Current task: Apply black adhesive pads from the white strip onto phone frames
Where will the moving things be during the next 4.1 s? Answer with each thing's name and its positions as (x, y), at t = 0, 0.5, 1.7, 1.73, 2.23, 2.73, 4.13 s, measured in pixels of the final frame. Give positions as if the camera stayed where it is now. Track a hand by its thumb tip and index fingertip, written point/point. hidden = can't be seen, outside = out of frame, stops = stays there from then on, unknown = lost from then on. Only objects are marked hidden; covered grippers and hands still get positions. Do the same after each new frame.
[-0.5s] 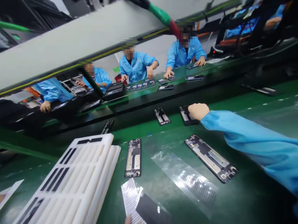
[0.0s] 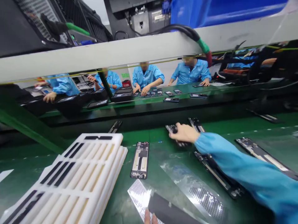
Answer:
black tweezers: hidden (196, 188) (171, 186) (171, 186) (172, 185) (184, 144) (183, 149)
stack of small black plastic parts: hidden hidden (150, 216) (150, 216) (152, 214) (134, 216) (157, 169)
black phone frame: (177, 134) (211, 166) stops
right hand: (172, 136)/(176, 131) (179, 171)/(186, 186) (165, 181)/(163, 196) (165, 180)/(164, 197) (166, 179)/(164, 195) (180, 144)/(178, 150) (180, 145)/(174, 151)

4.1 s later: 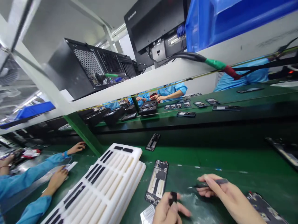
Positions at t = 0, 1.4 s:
black tweezers: (210, 184) (224, 190)
stack of small black plastic parts: (173, 198) outside
left hand: (175, 198)/(183, 196) outside
right hand: (203, 177)/(196, 183) (216, 188)/(212, 197)

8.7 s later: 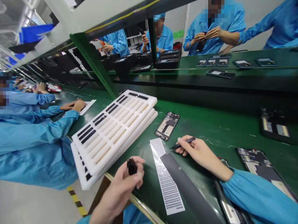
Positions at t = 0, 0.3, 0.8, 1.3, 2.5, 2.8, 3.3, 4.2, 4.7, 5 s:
black tweezers: (183, 144) (180, 147) (190, 151) (195, 156) (213, 129) (217, 130) (215, 138) (205, 207) (200, 209) (200, 209)
stack of small black plastic parts: (132, 166) (159, 175) (160, 157) (163, 155) (170, 138) (178, 139) (184, 142) hidden hidden hidden
left hand: (140, 170)/(145, 162) (153, 177)/(165, 158) (154, 147)/(168, 152) (160, 147)/(172, 148) (173, 147)/(186, 138) (185, 141)/(186, 137) (191, 144)/(192, 141) (159, 222)/(174, 212) stops
right hand: (177, 139)/(178, 146) (174, 144)/(173, 151) (187, 147)/(179, 152) (188, 152)/(181, 150) (208, 122)/(204, 130) (215, 124)/(207, 130) (212, 132)/(203, 145) (199, 207)/(189, 203) (196, 211)/(184, 209) (194, 210)/(184, 212)

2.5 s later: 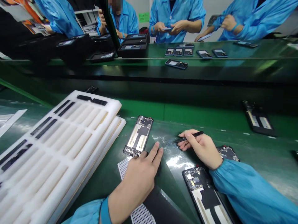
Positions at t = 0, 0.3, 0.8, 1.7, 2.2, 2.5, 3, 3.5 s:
black tweezers: (189, 137) (195, 146) (197, 171) outside outside outside outside outside
stack of small black plastic parts: (143, 155) (151, 164) (157, 182) hidden hidden hidden hidden hidden
left hand: (148, 168)/(162, 150) (160, 167)/(160, 157) (166, 188)/(167, 176) outside outside outside outside outside
right hand: (183, 131)/(180, 136) (193, 139)/(183, 146) (192, 163)/(183, 181) outside outside outside outside outside

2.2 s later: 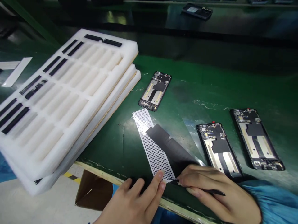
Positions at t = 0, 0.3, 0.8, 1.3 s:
black tweezers: (197, 187) (196, 186) (194, 181) (194, 179)
right hand: (191, 190)/(177, 189) (189, 189)/(177, 192) (190, 188)/(178, 189) (189, 183)/(178, 184)

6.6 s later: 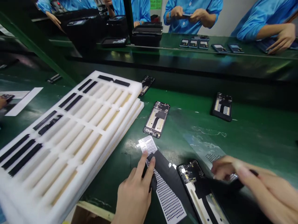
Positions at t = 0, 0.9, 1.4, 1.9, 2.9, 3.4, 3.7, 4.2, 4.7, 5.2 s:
black tweezers: (235, 182) (207, 175) (191, 171) (212, 161) (237, 149) (239, 148) (241, 148) (255, 152) (289, 176) (293, 182)
stack of small black plastic parts: (152, 179) (138, 182) (150, 183) (152, 180) hidden hidden hidden (211, 161) (242, 182) (236, 182)
left hand: (138, 183)/(154, 159) (142, 180)/(146, 161) (138, 174)/(159, 170) (149, 175)/(162, 166) (189, 168)/(206, 155) (191, 165)/(205, 153) (185, 165)/(203, 153) (220, 164)/(216, 158) (243, 183)/(266, 186) (240, 180)/(256, 190)

